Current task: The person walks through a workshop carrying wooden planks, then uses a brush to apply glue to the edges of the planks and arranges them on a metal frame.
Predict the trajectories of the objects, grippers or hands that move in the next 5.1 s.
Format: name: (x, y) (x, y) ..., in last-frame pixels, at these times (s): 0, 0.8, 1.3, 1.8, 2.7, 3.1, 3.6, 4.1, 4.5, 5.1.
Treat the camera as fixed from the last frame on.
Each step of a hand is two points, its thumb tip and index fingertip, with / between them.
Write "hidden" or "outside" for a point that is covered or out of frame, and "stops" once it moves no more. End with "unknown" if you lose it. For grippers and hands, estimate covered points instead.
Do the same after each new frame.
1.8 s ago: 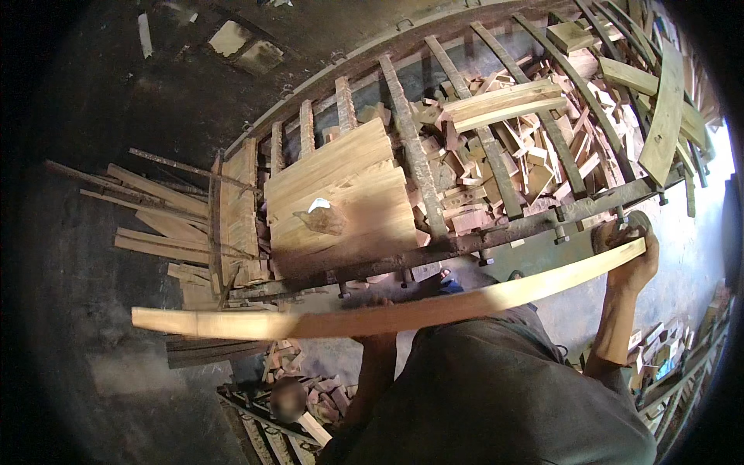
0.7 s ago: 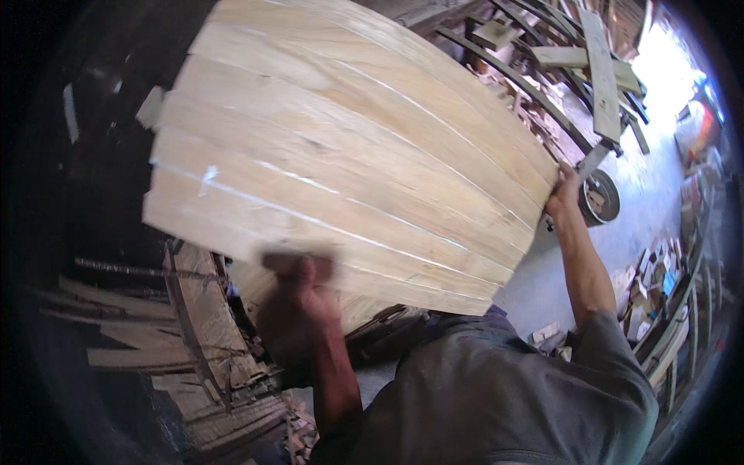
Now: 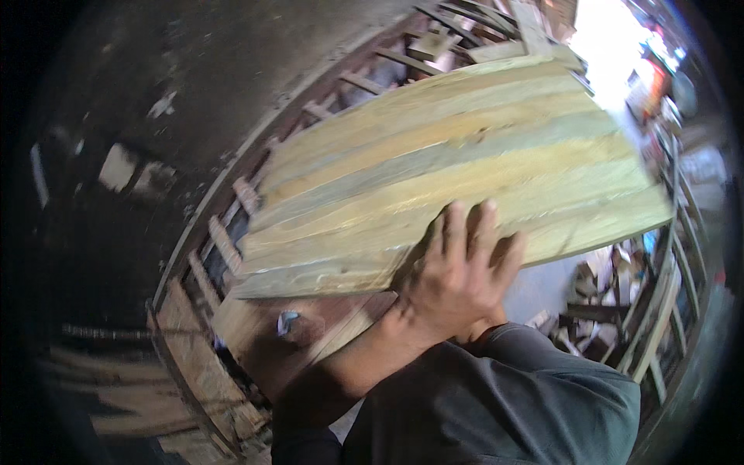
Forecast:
wide glued wooden panel: (448, 180) (347, 265) (338, 269) (302, 265) (275, 244) stops
pale yellowish wooden plank: (283, 266) (283, 266) (283, 266) (283, 266) (283, 266) (283, 266) (312, 290) (313, 287) (311, 295) (311, 289)
left hand: (496, 257)/(499, 228) (233, 328)/(233, 312) (278, 364)/(273, 357) (271, 371)/(265, 370) (286, 319)/(265, 321) (280, 319)/(256, 320) (276, 355)/(256, 361) (281, 341)/(258, 347) (284, 334)/(256, 340) (255, 363)/(245, 370)
right hand: (422, 178)/(385, 178) (346, 261)/(327, 260) (336, 253)/(318, 262) (319, 237)/(301, 249) (366, 201)/(368, 189) (361, 196)/(364, 185) (384, 209)/(391, 208) (367, 200)/(371, 201) (371, 204)/(375, 202) (374, 200)/(383, 200)

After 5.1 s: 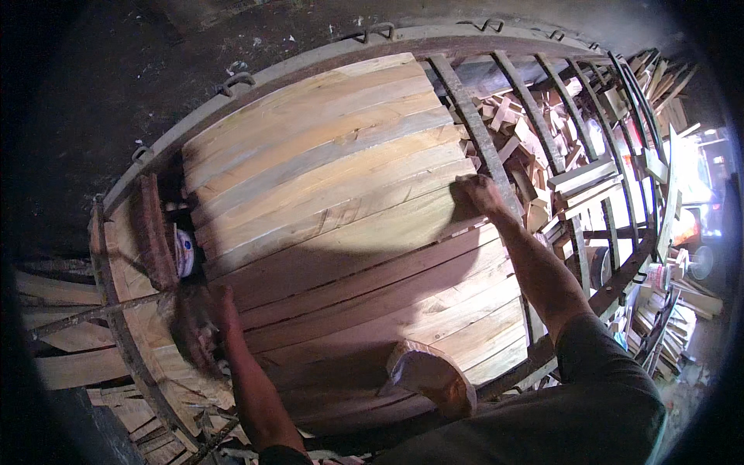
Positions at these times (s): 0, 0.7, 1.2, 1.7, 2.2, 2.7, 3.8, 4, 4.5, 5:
glue container with brush: (430, 375) (430, 375) (447, 395) (410, 362) (385, 330) (398, 337) (398, 335) (393, 330) (380, 314) (384, 319)
pale yellowish wooden plank: (343, 244) (367, 239) stops
left hand: (220, 288)/(204, 288) (307, 322)/(279, 309) (476, 432)/(465, 404) (437, 389)/(433, 368) (398, 351)/(366, 343) (412, 370)/(414, 353) (414, 385)/(406, 372) (407, 376)/(409, 365) (390, 355)/(389, 338) (399, 364)/(393, 350)
right hand: (458, 178)/(464, 183) (486, 267)/(488, 245) (500, 377)/(505, 364) (487, 381)/(493, 368) (484, 384)/(491, 370) (486, 363)/(490, 355) (499, 360)/(502, 357) stops

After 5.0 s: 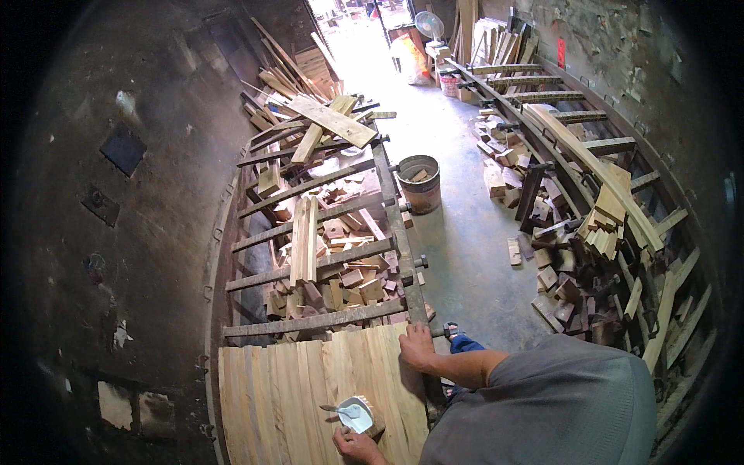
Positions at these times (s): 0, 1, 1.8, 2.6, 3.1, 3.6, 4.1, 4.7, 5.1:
glue container with brush: (358, 417) (361, 416) (323, 431) (254, 441) stops
pale yellowish wooden plank: (301, 405) (301, 405) (301, 405) (301, 405) (309, 422) (309, 424) (335, 427) stops
left hand: (348, 429)/(343, 427) (352, 435)/(338, 442) (309, 447)/(302, 448) (253, 461)/outside outside outside outside (345, 447)/(324, 456) (361, 418)/(337, 412)
right hand: (405, 347)/(407, 343) (408, 345)/(410, 340) (421, 333)/(417, 328) (412, 336)/(403, 330) (302, 342)/(304, 331) (302, 342)/(304, 338) (331, 320)/(333, 317) (425, 401)/(403, 394) (434, 392)/(421, 388)

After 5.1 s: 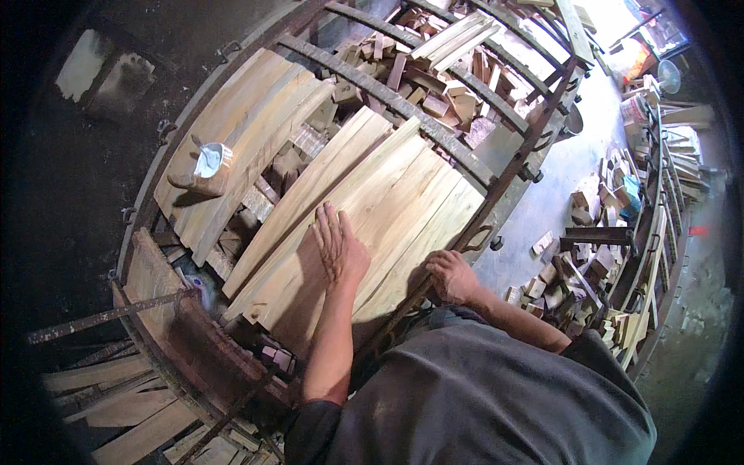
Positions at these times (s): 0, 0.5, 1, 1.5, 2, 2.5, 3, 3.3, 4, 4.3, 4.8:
pale yellowish wooden plank: (320, 207) (320, 207) (320, 207) (307, 211) (277, 182) (280, 188) (276, 188) (283, 199) (289, 186) (292, 188) (286, 188)
left hand: (354, 237)/(338, 210) (316, 269)/(298, 246) (262, 313)/(230, 313) (244, 303)/(225, 319) (215, 271)/(193, 286) (219, 277)/(196, 287) (217, 271)/(197, 282) (220, 272)/(207, 278) (218, 264)/(205, 268) (223, 267)/(209, 271) (233, 270)/(223, 272)
right hand: (435, 279)/(430, 264) (437, 279)/(431, 266) (424, 172)/(436, 144) (393, 122)/(392, 102) (345, 101)/(342, 91) (342, 109)/(345, 94) (343, 104)/(344, 94) (348, 107)/(346, 94) (359, 94)/(359, 80) (364, 95)/(363, 80) (353, 106)/(350, 89)

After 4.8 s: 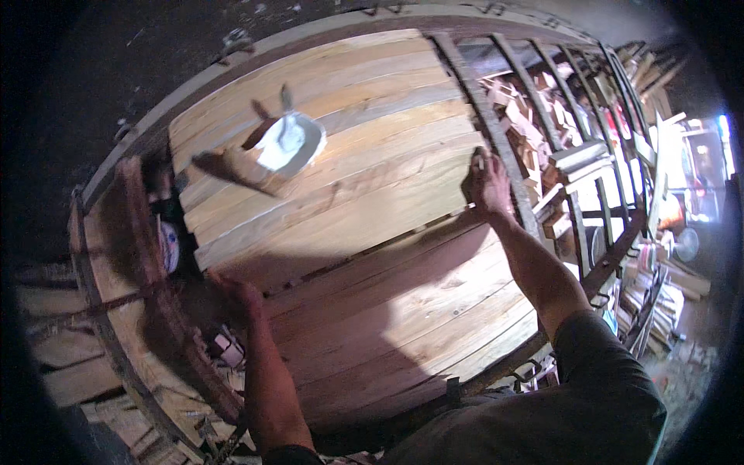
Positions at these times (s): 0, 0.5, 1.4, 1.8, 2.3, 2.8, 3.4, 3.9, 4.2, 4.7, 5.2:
narrow tan wooden plank: (370, 256) (370, 256) (370, 256) (370, 256) (390, 264) (401, 277) (389, 280) stops
left hand: (236, 272)/(220, 265) (233, 269)/(217, 262) (213, 279)/(202, 273) (221, 272)/(207, 267) (342, 287)/(331, 268) (366, 324)/(355, 313) (423, 246)/(408, 249) (394, 258)/(387, 255) (399, 258)/(392, 250) (324, 284)/(313, 271) (227, 274)/(213, 274)
right hand: (478, 172)/(486, 151) (481, 170)/(494, 150) (479, 168)/(490, 148) (483, 167)/(509, 153) (513, 185)/(503, 200) (518, 239)/(519, 231) (476, 227)/(476, 212) (425, 232)/(452, 214) (424, 225)/(449, 220) (443, 223)/(447, 214) (486, 178)/(485, 165)

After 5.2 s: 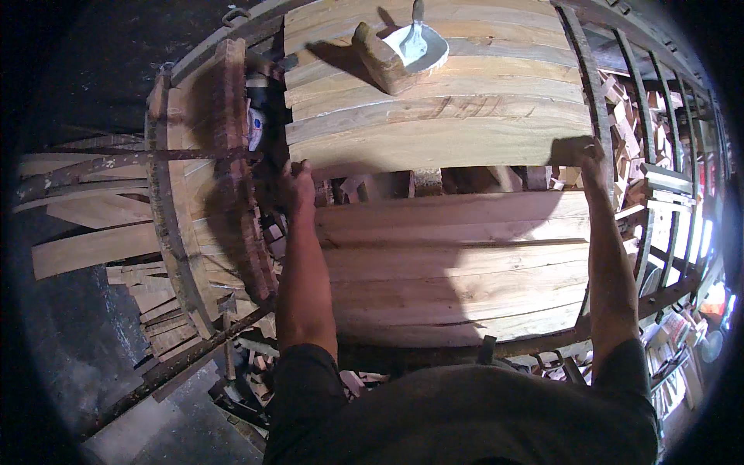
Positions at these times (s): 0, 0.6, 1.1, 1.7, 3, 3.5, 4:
pale yellowish wooden plank: (448, 143) (452, 151) (459, 177) (465, 168) stops
left hand: (308, 160)/(293, 159) (284, 159)/(274, 155) (277, 192)/(276, 181) (371, 248)/(345, 230) (393, 412)/(388, 401) (375, 424)/(371, 414) (374, 403)/(374, 392)
right hand: (579, 150)/(582, 138) (598, 151)/(595, 144) (604, 173)/(604, 166) (572, 303)/(581, 287) unknown

